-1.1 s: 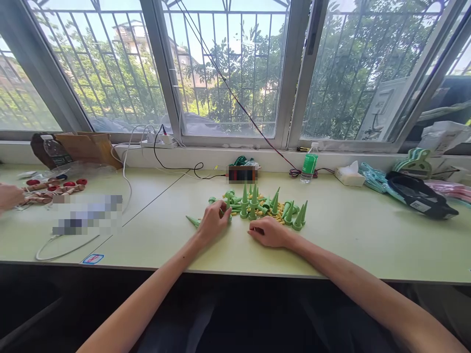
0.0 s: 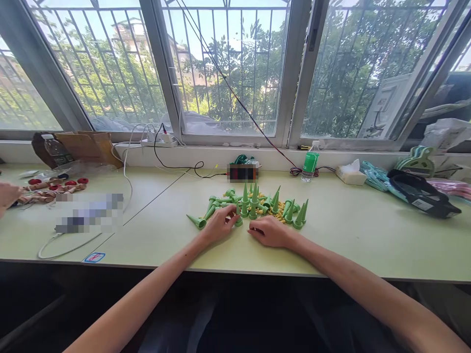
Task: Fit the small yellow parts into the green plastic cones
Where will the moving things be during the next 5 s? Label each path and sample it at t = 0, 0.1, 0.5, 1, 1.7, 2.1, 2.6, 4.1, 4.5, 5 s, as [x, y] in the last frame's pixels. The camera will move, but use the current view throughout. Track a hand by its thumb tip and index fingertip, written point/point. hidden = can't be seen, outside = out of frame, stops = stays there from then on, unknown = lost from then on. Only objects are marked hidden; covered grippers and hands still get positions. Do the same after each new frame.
small yellow plastic part: hidden hidden hidden hidden hidden hidden [266, 217] [250, 219] stops
left hand: [239, 216]/[238, 217] [239, 216]/[237, 219] [241, 218]/[240, 217] [241, 219]/[237, 220] [241, 220]/[235, 223] [241, 219]/[235, 223] [242, 221]/[238, 222] [244, 225]/[243, 226] [245, 223]/[245, 226] [243, 220]/[245, 223]
right hand: [251, 231]/[254, 235] [250, 232]/[253, 236] [262, 212]/[268, 219] [270, 213]/[273, 215] [273, 215]/[274, 214] [272, 215]/[274, 216] [269, 217]/[272, 220] [254, 218]/[252, 221] stops

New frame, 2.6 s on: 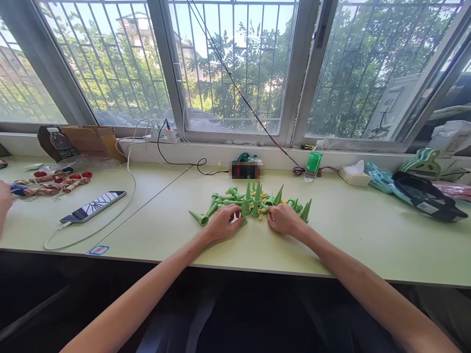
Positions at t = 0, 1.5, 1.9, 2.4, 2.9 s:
small yellow plastic part: [267, 216] [252, 217] stops
right hand: [270, 215]/[273, 219] [256, 216]/[253, 219] [255, 217]/[252, 218] [254, 217]/[252, 221] [253, 220]/[250, 219]

